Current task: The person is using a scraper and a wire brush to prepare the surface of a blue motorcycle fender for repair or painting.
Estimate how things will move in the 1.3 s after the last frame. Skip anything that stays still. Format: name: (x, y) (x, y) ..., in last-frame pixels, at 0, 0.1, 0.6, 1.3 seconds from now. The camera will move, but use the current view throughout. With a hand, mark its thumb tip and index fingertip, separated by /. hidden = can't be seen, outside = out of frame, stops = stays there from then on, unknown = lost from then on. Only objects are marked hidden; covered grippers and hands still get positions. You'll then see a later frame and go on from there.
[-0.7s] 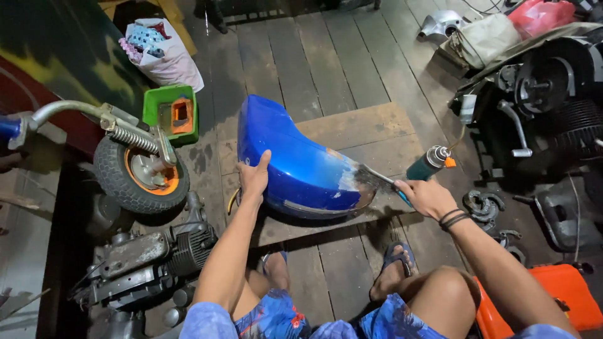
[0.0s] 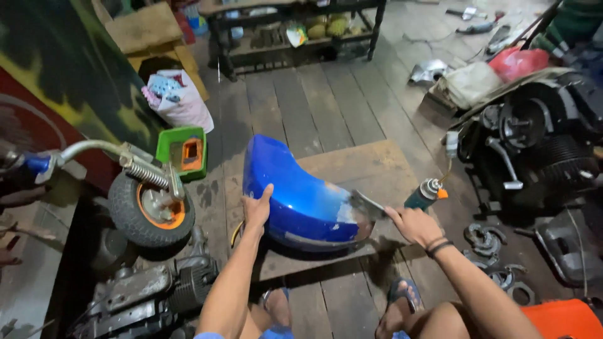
blue motorcycle fender: (300, 203) (298, 202) (300, 203) (312, 199)
wire brush: (373, 205) (366, 202) (354, 178) (382, 178)
left hand: (273, 181)/(242, 196) (271, 178)/(241, 194) (273, 180)/(243, 195) (271, 175)/(260, 186)
right hand: (383, 205)/(391, 223) (378, 202)/(384, 217) (367, 180)/(373, 202) (385, 204)/(399, 206)

